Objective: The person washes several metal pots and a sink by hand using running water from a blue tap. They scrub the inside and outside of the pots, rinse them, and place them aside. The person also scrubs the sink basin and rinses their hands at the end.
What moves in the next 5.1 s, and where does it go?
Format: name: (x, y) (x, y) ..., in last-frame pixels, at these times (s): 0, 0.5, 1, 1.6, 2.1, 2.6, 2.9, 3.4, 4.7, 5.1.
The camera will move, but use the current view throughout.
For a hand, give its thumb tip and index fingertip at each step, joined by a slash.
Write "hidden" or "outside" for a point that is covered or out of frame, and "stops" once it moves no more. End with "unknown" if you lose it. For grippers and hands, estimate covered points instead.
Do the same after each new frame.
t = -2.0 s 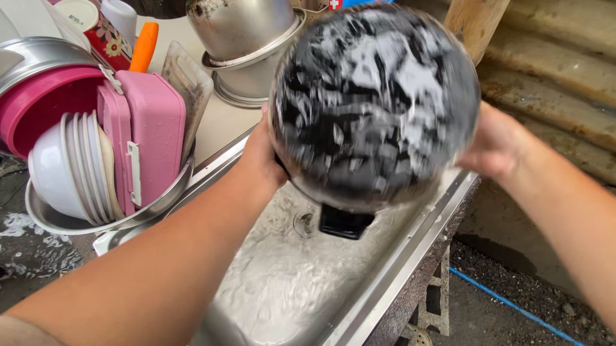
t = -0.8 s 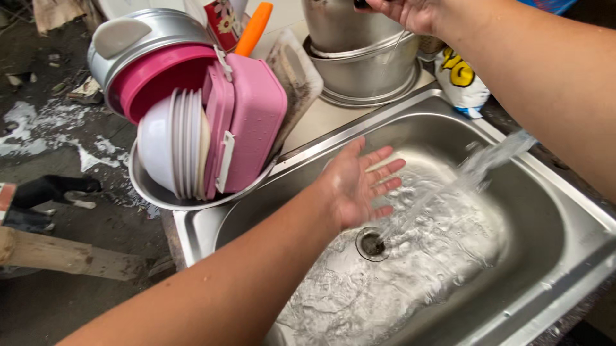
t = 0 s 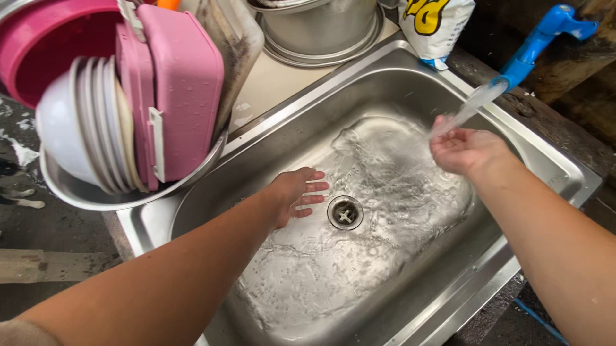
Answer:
left hand: (312, 172)/(326, 177) (284, 194)/(290, 198) (272, 227)/(270, 221) (301, 232)/(297, 223) (338, 201)/(339, 206) (405, 113)/(432, 96) (476, 147)/(466, 146) (382, 299)/(369, 273) (389, 98)/(411, 86) (362, 121)/(383, 100)
right hand: (455, 127)/(442, 118) (429, 121)/(410, 132) (317, 212)/(312, 182) (424, 226)/(436, 206) (419, 150)/(410, 148) (451, 115)/(447, 104) (510, 120)/(487, 126) (442, 276)/(467, 236) unknown

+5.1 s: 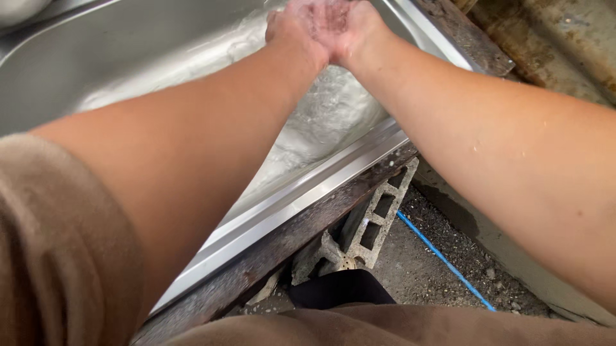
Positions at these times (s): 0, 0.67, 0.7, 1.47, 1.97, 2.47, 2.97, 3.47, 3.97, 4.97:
left hand: (274, 15)/outside (68, 76)/(15, 39) (70, 85)/(1, 37) (211, 101)/(214, 96) (98, 144)/(95, 115) (256, 225)/(252, 213) (132, 129)/(134, 151) (73, 141)/(26, 109) (81, 157)/(42, 123) (208, 198)/(210, 190)
right hand: outside (236, 104)/(220, 109) (248, 118)/(229, 120) outside (304, 10)/(289, 15) (288, 24)/(276, 22) (229, 212)/(260, 203) (101, 221)/(147, 210) (193, 155)/(199, 119) (236, 125)/(239, 118)

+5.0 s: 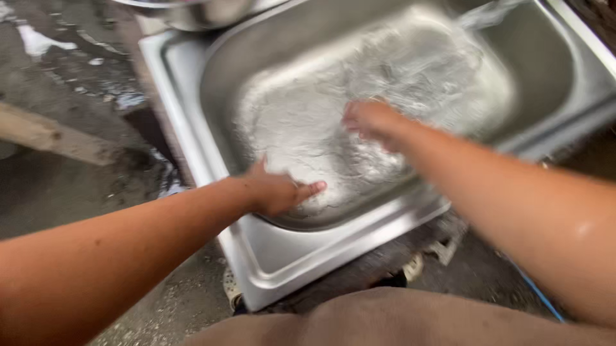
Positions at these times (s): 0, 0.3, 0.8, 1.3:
left hand: (314, 184)/(305, 179) (379, 176)/(392, 153) (307, 146)/(285, 111) (307, 151)/(284, 115)
right hand: (342, 117)/(340, 113) (447, 106)/(437, 103) (413, 76)/(430, 49) (392, 96)/(393, 67)

